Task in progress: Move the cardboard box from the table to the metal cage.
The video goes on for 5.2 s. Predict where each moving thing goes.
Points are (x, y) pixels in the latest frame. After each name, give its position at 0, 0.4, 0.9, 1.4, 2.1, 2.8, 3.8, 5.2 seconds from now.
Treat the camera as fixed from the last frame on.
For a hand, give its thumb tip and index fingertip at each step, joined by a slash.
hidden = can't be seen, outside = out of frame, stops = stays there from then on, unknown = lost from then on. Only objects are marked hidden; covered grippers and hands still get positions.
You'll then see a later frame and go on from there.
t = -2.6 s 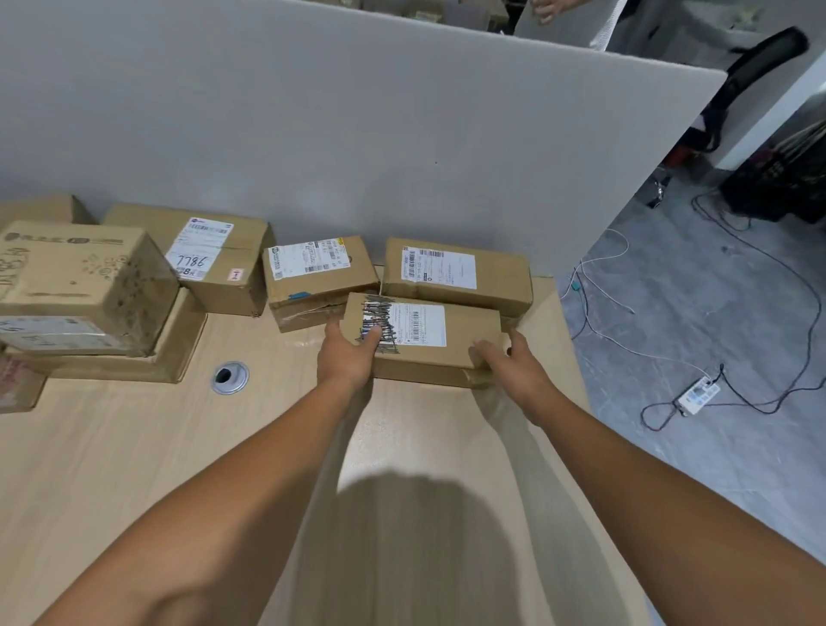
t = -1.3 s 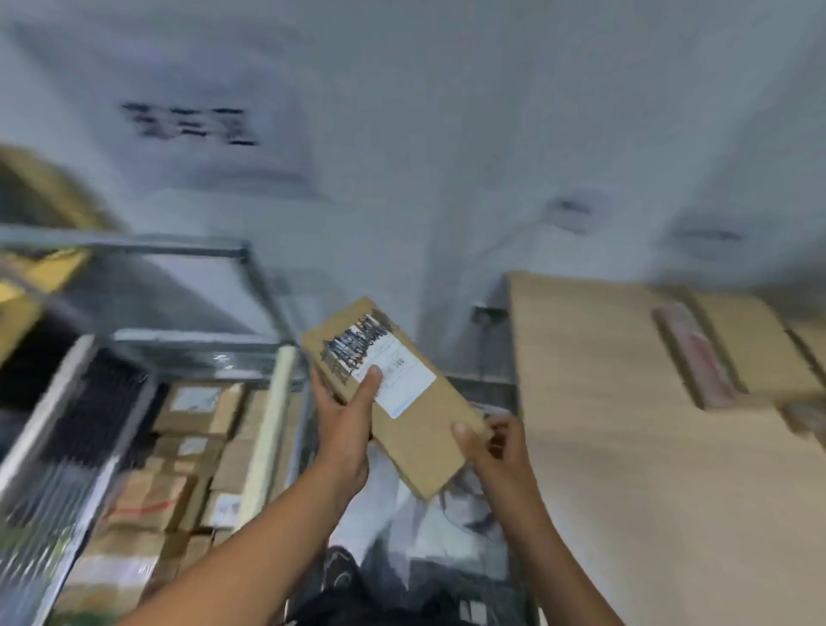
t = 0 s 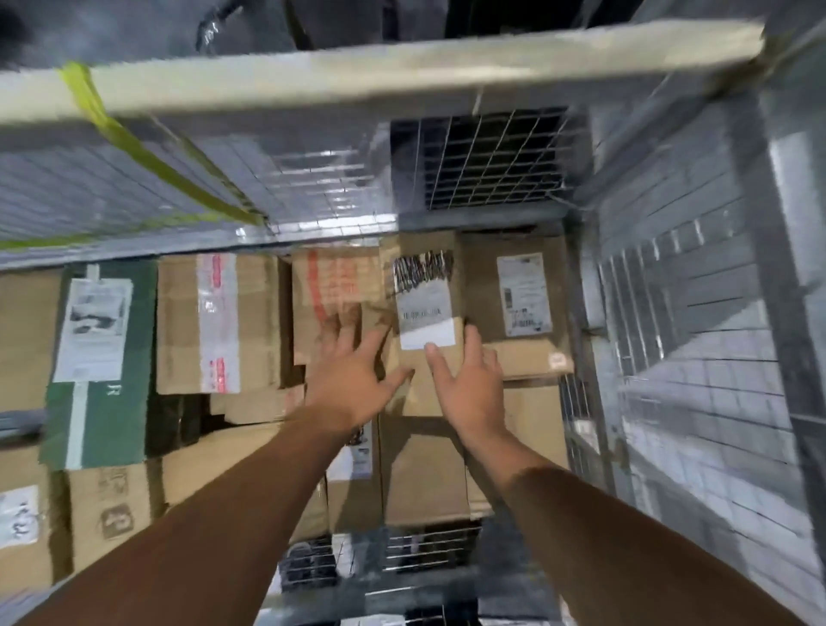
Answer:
plain cardboard box with red-and-white side tape: hidden hidden hidden hidden hidden outside hidden (521, 285)
left hand: (409, 358)/(384, 307) (414, 356)/(387, 310) (396, 514)/(348, 394) unknown
right hand: (432, 341)/(468, 324) (434, 327)/(469, 329) (515, 486)/(572, 416) unknown

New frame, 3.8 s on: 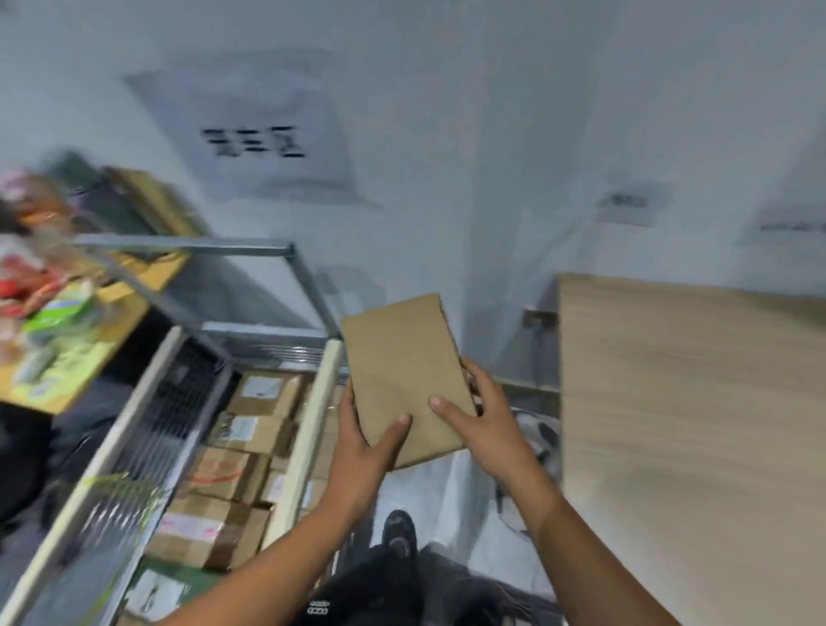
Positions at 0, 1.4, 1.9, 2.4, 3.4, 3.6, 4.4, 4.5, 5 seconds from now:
plain cardboard box with red-and-white side tape: (407, 378) (246, 388) (238, 390) (246, 389) stops
left hand: (407, 417)/(367, 373) (250, 385)/(235, 407) (257, 421)/(242, 423) (280, 428)/(252, 426) (285, 427)/(252, 426) (287, 427)/(253, 426) (252, 411)/(244, 409) (283, 407)/(273, 396) (572, 486)/(559, 427)
right hand: (430, 400)/(453, 358) (251, 379)/(257, 369) (239, 396)/(237, 377) (248, 411)/(236, 385) (246, 413)/(243, 390) (249, 414)/(244, 390) (282, 384)/(295, 351) (321, 388)/(340, 356) (690, 563)/(764, 559)

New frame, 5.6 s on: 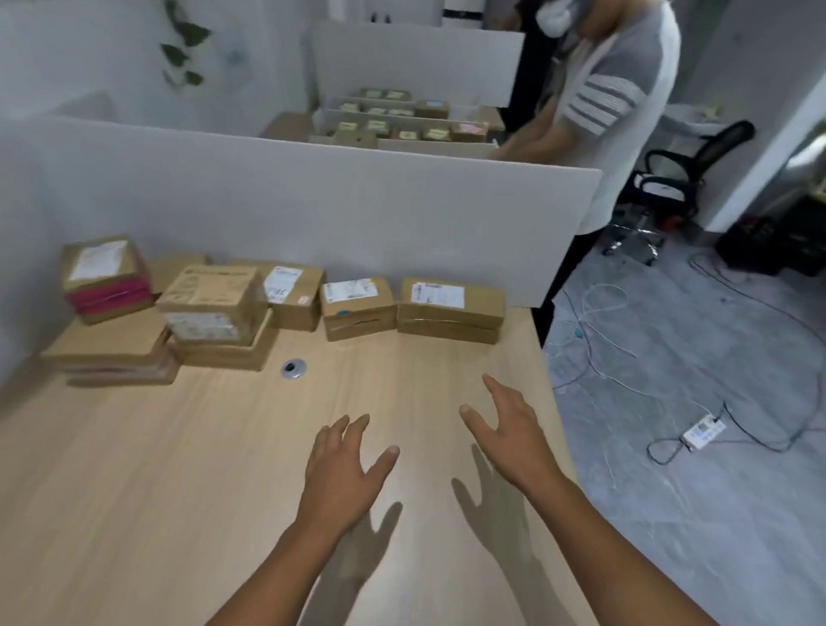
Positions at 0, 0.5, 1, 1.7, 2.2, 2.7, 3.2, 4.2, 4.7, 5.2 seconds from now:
long cardboard box with white label: (450, 308) (456, 305) (468, 319) outside hidden outside outside hidden hidden hidden
left hand: (393, 443)/(367, 411) (447, 320)/(437, 279) (451, 330)/(452, 291) outside unknown
right hand: (464, 405)/(485, 373) (463, 406)/(483, 385) (469, 419)/(489, 395) outside unknown

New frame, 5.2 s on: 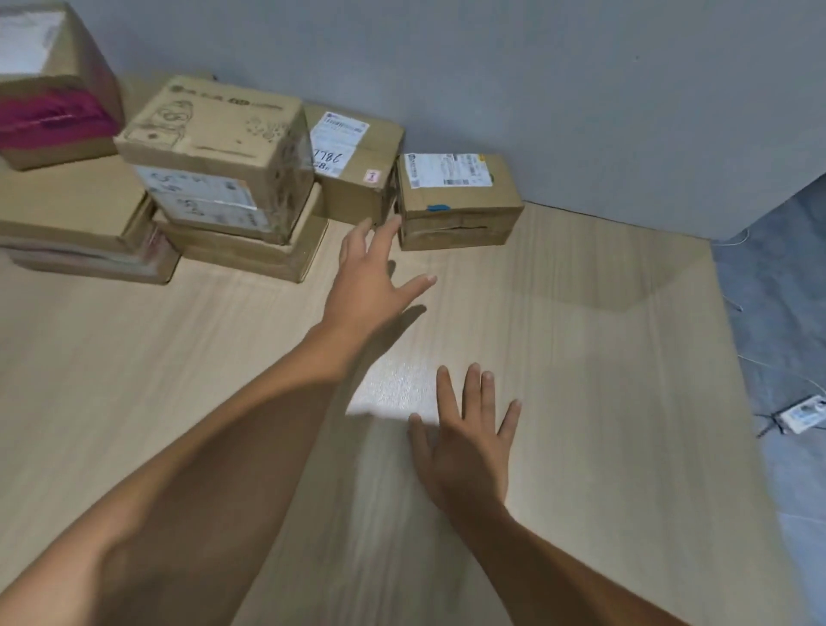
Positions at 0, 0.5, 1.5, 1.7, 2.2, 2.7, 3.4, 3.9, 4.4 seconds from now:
small cardboard box with label and blue tape: (457, 198) (464, 209) hidden hidden hidden outside outside outside outside
left hand: (433, 274)/(396, 217) (456, 236)/(435, 212) unknown

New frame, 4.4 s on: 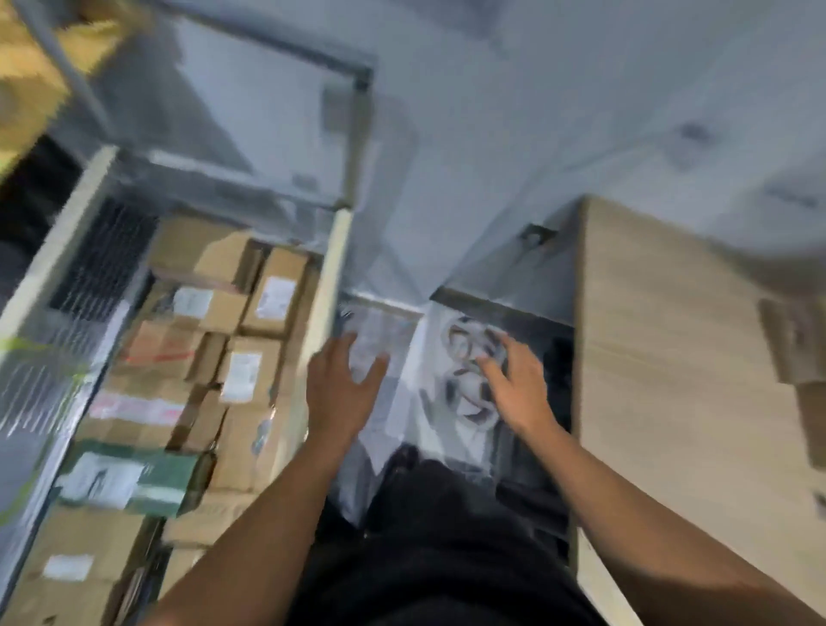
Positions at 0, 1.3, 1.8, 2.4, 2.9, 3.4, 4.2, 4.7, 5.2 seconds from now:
cardboard box with cartoon print: hidden outside outside (696, 398) (313, 436) (204, 430) (238, 431) stops
left hand: (383, 357)/(355, 340) outside outside (718, 400)/(680, 351) (286, 473)/(204, 440) (180, 457)/(145, 468) (236, 443)/(211, 464) (243, 446)/(220, 453) (375, 324)/(351, 319)
right hand: (480, 359)/(495, 339) outside outside (769, 424)/(772, 400) (387, 413)/(362, 372) (264, 350)/(274, 337) (256, 406)/(258, 381) (250, 408)/(251, 379) (427, 327)/(436, 299)

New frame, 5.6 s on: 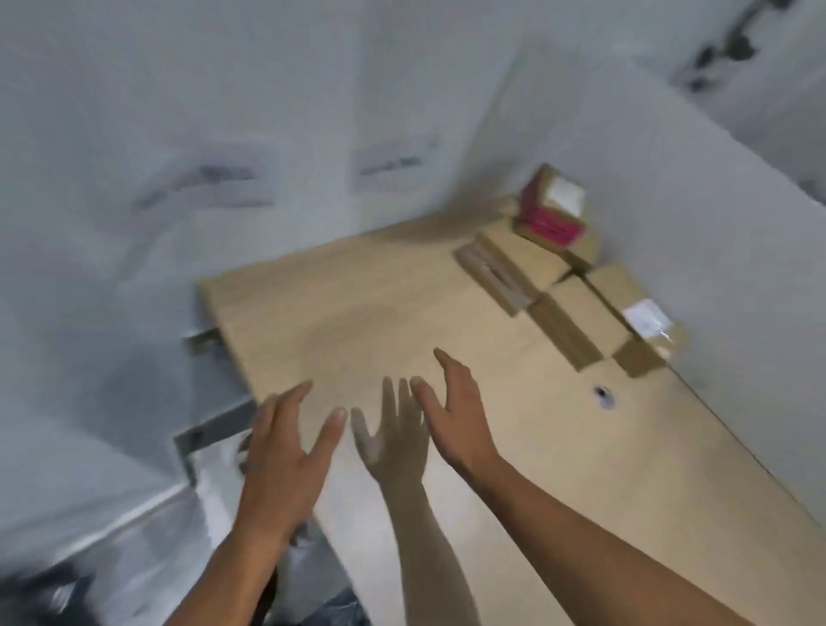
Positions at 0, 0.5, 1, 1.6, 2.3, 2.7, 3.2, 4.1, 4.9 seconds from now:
plain flat cardboard box with clear tape: (511, 265) (511, 265) (516, 270) (413, 370) hidden outside outside hidden hidden
left hand: (337, 407)/(314, 383) (510, 264)/(478, 246) (514, 243)/(484, 238) (392, 361)/(362, 365) unknown
right hand: (418, 377)/(436, 346) (545, 350)/(564, 349) (512, 365)/(537, 357) (460, 386)/(443, 373) unknown

